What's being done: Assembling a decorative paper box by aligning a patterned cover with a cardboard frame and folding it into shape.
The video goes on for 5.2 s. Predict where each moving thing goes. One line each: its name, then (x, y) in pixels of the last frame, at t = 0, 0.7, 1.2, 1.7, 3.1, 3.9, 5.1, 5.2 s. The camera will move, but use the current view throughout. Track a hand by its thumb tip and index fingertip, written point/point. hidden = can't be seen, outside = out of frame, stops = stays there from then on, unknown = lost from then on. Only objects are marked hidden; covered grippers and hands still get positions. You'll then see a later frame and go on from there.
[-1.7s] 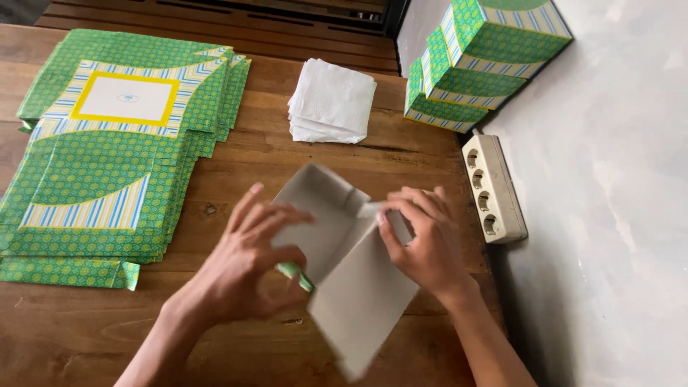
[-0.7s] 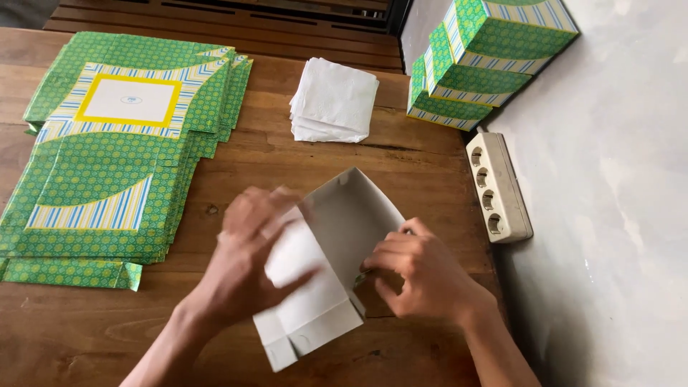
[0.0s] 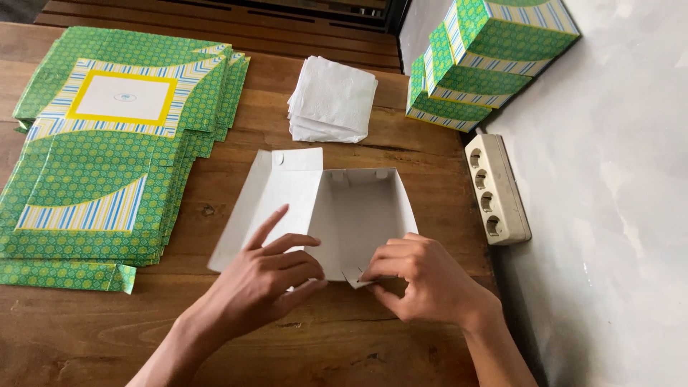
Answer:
left hand: (327, 284)/(315, 285) (314, 268)/(314, 263) (317, 268)/(328, 262) (314, 257)/(317, 255) (312, 262)/(314, 265) (325, 269)/(321, 268) (333, 294)/(340, 261) (332, 291)/(338, 260)
right hand: (373, 284)/(367, 286) (388, 286)/(371, 287) (349, 288)/(343, 290) (352, 285)/(335, 291) (339, 273)/(340, 277) (336, 272)/(339, 276) (340, 287)/(343, 279) (343, 287)/(351, 272)

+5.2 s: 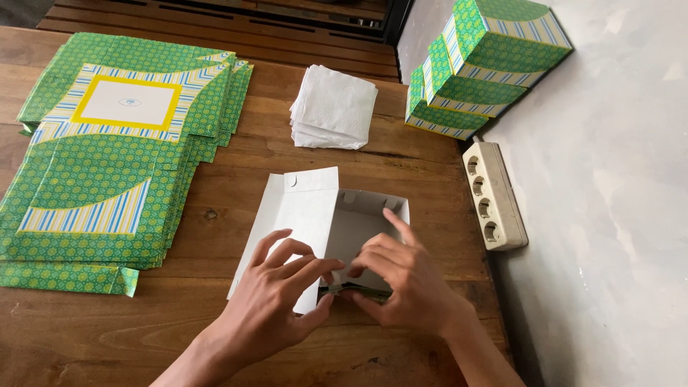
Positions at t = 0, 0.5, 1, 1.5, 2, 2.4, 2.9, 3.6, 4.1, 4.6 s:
green patterned cardboard box with white interior: (328, 236) (325, 233) (327, 231) (327, 237) (320, 253) (322, 254) (322, 237) (319, 229) (321, 235) (320, 235)
left hand: (334, 294)/(341, 263) (335, 289)/(330, 282) (334, 292)/(334, 280) (333, 288)/(333, 280) (326, 294)/(324, 300) (338, 340)/(321, 304) (314, 304)/(307, 286) (313, 287)/(308, 280) (319, 286)/(313, 291) (324, 288)/(317, 288)
right hand: (345, 289)/(353, 275) (355, 294)/(358, 290) (353, 293)/(358, 289) (354, 299)/(352, 301) (351, 310)/(344, 312) (352, 320)/(338, 312) (342, 305)/(327, 298) (329, 296)/(332, 281) (332, 289)/(332, 281) (335, 288)/(337, 286)

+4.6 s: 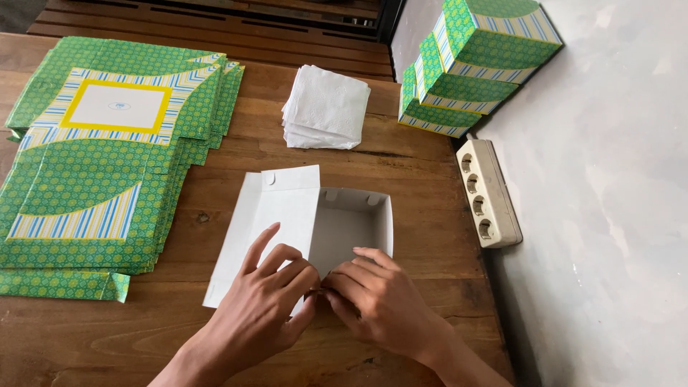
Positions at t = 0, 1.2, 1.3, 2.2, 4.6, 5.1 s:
green patterned cardboard box with white interior: (312, 236) (336, 256) (334, 250) (331, 229) (322, 252) (310, 253)
left hand: (317, 290)/(309, 290) (288, 267)/(292, 268) (281, 254)/(285, 255) (270, 228)/(248, 182) (545, 212)/(538, 212) unknown
right hand: (328, 290)/(330, 287) (406, 202)/(395, 184) (404, 199)/(388, 189) (392, 215)/(396, 187) (398, 248)/(387, 225) (374, 242)/(377, 227)

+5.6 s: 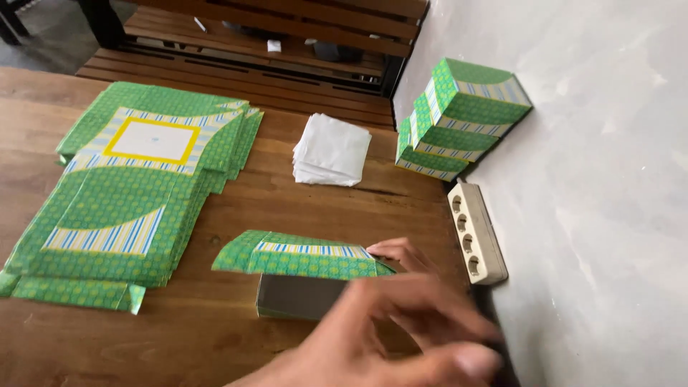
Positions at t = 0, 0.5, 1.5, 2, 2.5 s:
green patterned cardboard box with white interior: (306, 271) (299, 254) (311, 243) (307, 244) (303, 249)
left hand: (488, 360)/(492, 349) (340, 271)/(333, 281) (350, 249)/(354, 259) (339, 247)/(340, 245) (339, 254)/(332, 270)
right hand: (380, 305)/(369, 255) (371, 258)/(363, 249) (380, 250)/(368, 239) (377, 257)/(366, 252) (377, 261)/(372, 248)

